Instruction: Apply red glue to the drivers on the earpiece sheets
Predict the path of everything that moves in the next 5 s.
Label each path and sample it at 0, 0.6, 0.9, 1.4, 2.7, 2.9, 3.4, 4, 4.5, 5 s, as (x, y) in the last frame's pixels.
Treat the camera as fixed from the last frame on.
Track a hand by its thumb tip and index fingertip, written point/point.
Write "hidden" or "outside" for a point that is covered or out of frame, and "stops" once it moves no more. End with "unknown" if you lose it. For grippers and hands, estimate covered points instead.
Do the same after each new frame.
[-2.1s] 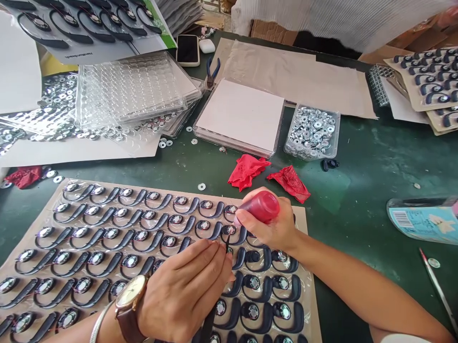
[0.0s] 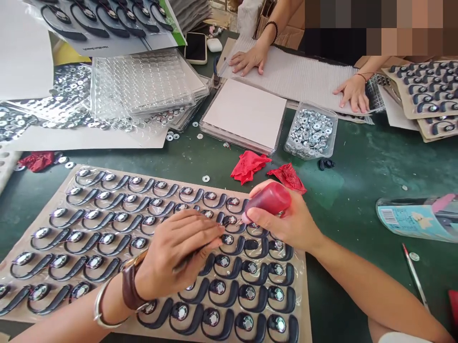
red glue bottle: (268, 201) (258, 227) (258, 222) (260, 220) (270, 223) (265, 221) (279, 215) (256, 253) (258, 255) (258, 250)
black tweezers: (193, 253) (210, 298) (210, 297) (211, 295) (190, 273) (197, 285) (197, 290) outside stops
left hand: (214, 242)/(226, 236) (216, 288)/(229, 268) (214, 289)/(229, 270) (212, 286)/(229, 268) (210, 258)/(224, 253) (212, 268)/(229, 259) (211, 278)/(228, 267) (209, 331)/(225, 304) (206, 333)/(225, 304) (208, 330)/(226, 304)
right hand: (246, 216)/(251, 206) (235, 239)/(242, 224) (237, 231)/(243, 220) (237, 228)/(245, 220) (245, 229)/(253, 224) (243, 226)/(252, 223) (257, 231)/(259, 219) (230, 268)/(239, 249) (233, 264)/(242, 250) (233, 260)/(242, 247)

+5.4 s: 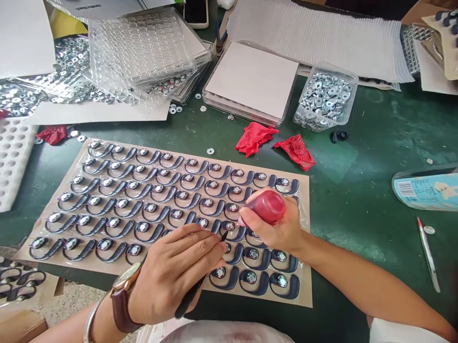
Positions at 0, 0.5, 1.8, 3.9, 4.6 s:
red glue bottle: (264, 208) (260, 211) (295, 287) (320, 283) (295, 248)
black tweezers: (199, 277) (190, 254) outside (223, 314) (239, 328)
left hand: (211, 265)/(228, 252) (210, 243)/(224, 241) outside/(256, 327) (243, 303)/(256, 308) (250, 310)/(259, 291)
right hand: (240, 213)/(246, 211) (236, 220)/(241, 212) (270, 297)/(276, 274) (289, 296)/(290, 270) (270, 256)/(274, 240)

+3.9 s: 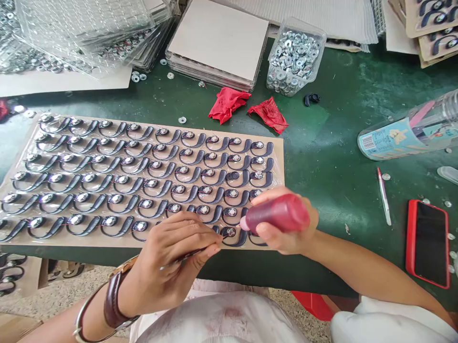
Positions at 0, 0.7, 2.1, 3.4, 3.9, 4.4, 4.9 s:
red glue bottle: (277, 214) (259, 194) (265, 192) (261, 170) (263, 166) (270, 165) (262, 174)
black tweezers: (190, 254) (209, 267) (194, 238) (211, 233) (210, 232) (205, 224) (195, 188)
left hand: (211, 246)/(223, 247) (221, 252)/(229, 238) (212, 228)/(225, 225) (216, 225)/(230, 213) (216, 222)/(230, 212) (215, 213)/(232, 204) (214, 189)/(221, 190)
right hand: (248, 228)/(253, 211) (236, 205)/(241, 191) (242, 198)/(249, 198) (237, 178)/(244, 169) (240, 173)/(246, 169) (247, 169)/(252, 170) (238, 184)/(244, 173)

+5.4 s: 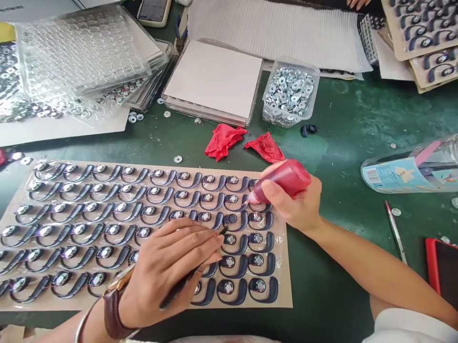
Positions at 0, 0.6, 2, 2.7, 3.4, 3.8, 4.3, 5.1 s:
red glue bottle: (281, 182) (258, 179) (265, 173) (262, 176) (260, 156) (261, 154) (260, 150) (261, 155)
black tweezers: (192, 270) (218, 247) (208, 232) (192, 201) (217, 212) (218, 213) (216, 213) (199, 183)
left hand: (204, 258)/(222, 249) (217, 244)/(233, 226) (212, 223)/(233, 214) (212, 198)/(220, 198) (222, 208)/(234, 198) (223, 208)/(234, 198) (220, 206)/(234, 197) (216, 183)/(225, 182)
right hand: (261, 183)/(265, 191) (236, 187)/(242, 182) (246, 174)/(250, 185) (241, 180)/(247, 181) (239, 160)/(244, 157) (241, 157)/(246, 157) (243, 152)/(248, 163) (241, 158)/(247, 167)

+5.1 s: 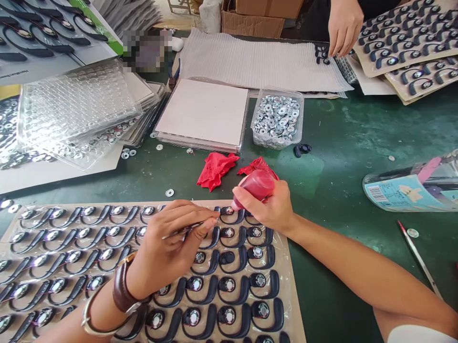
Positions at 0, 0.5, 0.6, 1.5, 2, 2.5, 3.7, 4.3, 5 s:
red glue bottle: (255, 188) (318, 267) (335, 329) outside outside outside (315, 312) (318, 303) (323, 303)
black tweezers: (190, 227) outside outside outside outside outside outside outside outside
left hand: (209, 223)/(218, 223) outside outside outside outside outside outside outside outside
right hand: (234, 193)/(242, 200) (300, 268)/(295, 267) (317, 326)/(308, 310) outside outside outside (287, 334)/(290, 307) (287, 314)/(291, 298) (295, 311)/(299, 310)

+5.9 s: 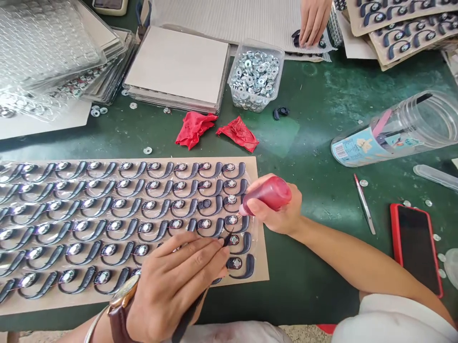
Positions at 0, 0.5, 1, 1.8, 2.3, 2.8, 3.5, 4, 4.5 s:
red glue bottle: (268, 195) (261, 198) (264, 193) (267, 192) (266, 196) (264, 199) (276, 167) stops
black tweezers: (203, 290) (217, 276) (216, 273) (204, 266) (191, 233) (193, 226) (228, 223) (270, 202) (269, 201)
left hand: (212, 265)/(230, 256) (217, 268)/(234, 251) (217, 267)/(233, 250) (213, 248)/(232, 240) (211, 227)/(221, 226) (212, 223)/(221, 223) (237, 238)/(239, 192) (230, 244)/(238, 220) (229, 240)/(238, 219)
right hand: (245, 203)/(252, 203) (236, 210)/(243, 200) (240, 202)/(245, 195) (244, 199)/(249, 201) (243, 204)/(247, 202) (240, 212)/(247, 203) (242, 225)/(240, 223) (257, 211)/(256, 214) (257, 210)/(255, 213)

